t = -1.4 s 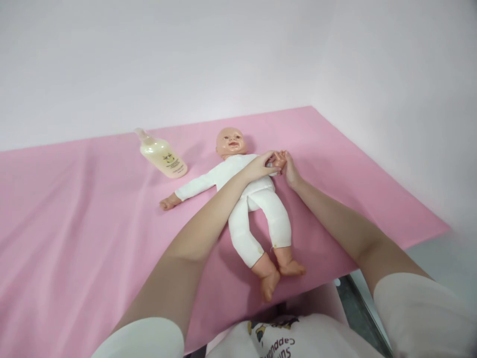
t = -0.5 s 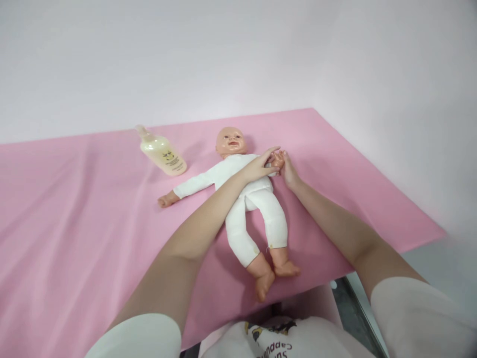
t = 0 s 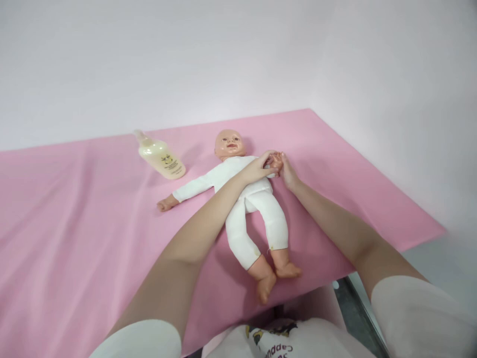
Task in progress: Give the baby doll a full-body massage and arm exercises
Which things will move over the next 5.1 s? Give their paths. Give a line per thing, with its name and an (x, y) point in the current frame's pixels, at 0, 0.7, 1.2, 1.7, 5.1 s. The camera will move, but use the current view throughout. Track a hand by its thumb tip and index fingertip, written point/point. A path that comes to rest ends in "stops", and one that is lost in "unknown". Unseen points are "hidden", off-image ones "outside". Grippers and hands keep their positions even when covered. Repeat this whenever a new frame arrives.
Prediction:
left hand: (278, 170)/(279, 154) (277, 170)/(278, 156) (278, 169)/(274, 163) (274, 160)/(275, 162) (278, 169)/(277, 162)
right hand: (281, 147)/(268, 164) (279, 147)/(269, 164) (276, 150)/(268, 160) (272, 155)/(265, 157) (275, 149)/(265, 154)

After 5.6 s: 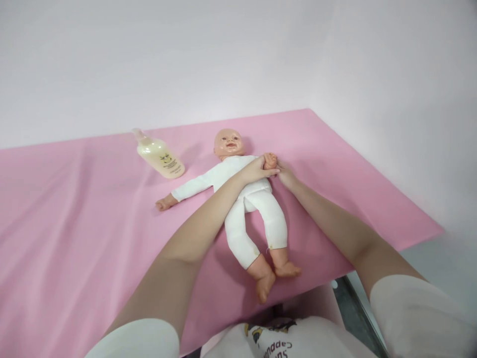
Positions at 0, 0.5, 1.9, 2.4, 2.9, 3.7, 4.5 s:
left hand: (280, 171)/(276, 164) (277, 155)/(276, 171) (276, 155)/(275, 168) (277, 163)/(277, 167) (274, 158)/(276, 156) (275, 159)/(270, 158) (273, 156)/(270, 161)

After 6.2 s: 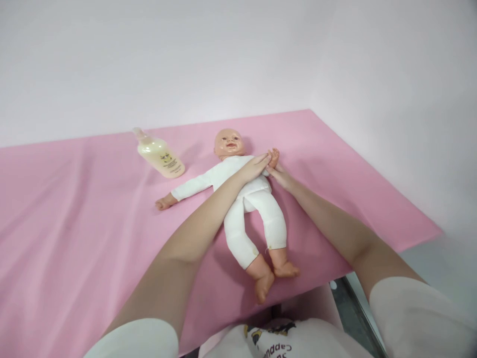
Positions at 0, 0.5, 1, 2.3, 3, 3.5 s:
left hand: (273, 155)/(274, 161) (277, 170)/(273, 164) (271, 148)/(275, 168) (276, 161)/(273, 163) (275, 161)/(272, 164) (271, 152)/(273, 166)
right hand: (264, 164)/(262, 151) (275, 150)/(266, 149) (270, 156)/(260, 166) unknown

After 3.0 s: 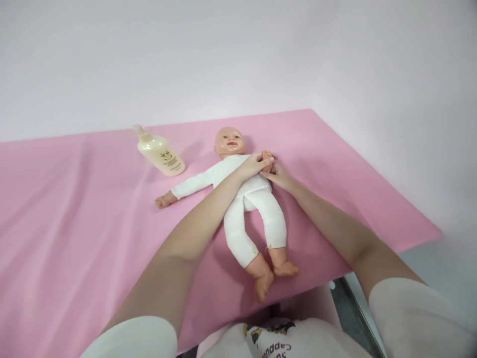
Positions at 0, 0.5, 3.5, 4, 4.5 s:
left hand: (276, 160)/(272, 163) (272, 151)/(274, 165) (277, 163)/(279, 156) stops
right hand: (257, 172)/(257, 158) (265, 162)/(258, 157) (283, 152)/(283, 143) (289, 150)/(281, 147) (280, 152)/(287, 145)

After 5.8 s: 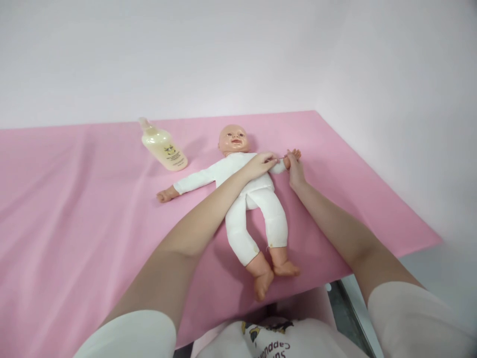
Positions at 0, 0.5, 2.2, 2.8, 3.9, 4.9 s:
left hand: (278, 161)/(278, 165) (278, 162)/(278, 166) (262, 149)/(267, 152) (214, 178)/(224, 181) (202, 169)/(221, 172) (185, 162)/(187, 163)
right hand: (288, 150)/(284, 154) (294, 149)/(288, 148) (288, 156)/(297, 145) (274, 166)/(275, 154) stops

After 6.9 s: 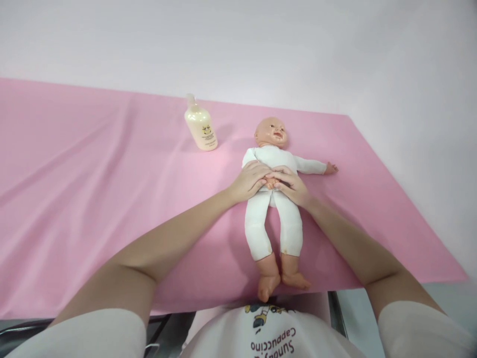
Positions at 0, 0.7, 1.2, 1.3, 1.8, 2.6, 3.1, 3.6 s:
left hand: (266, 182)/(274, 177) (271, 185)/(272, 176) (269, 186)/(270, 175) (268, 186)/(270, 175) (267, 185)/(271, 174) (265, 184)/(272, 172) (267, 182)/(271, 181) (267, 190)/(268, 185)

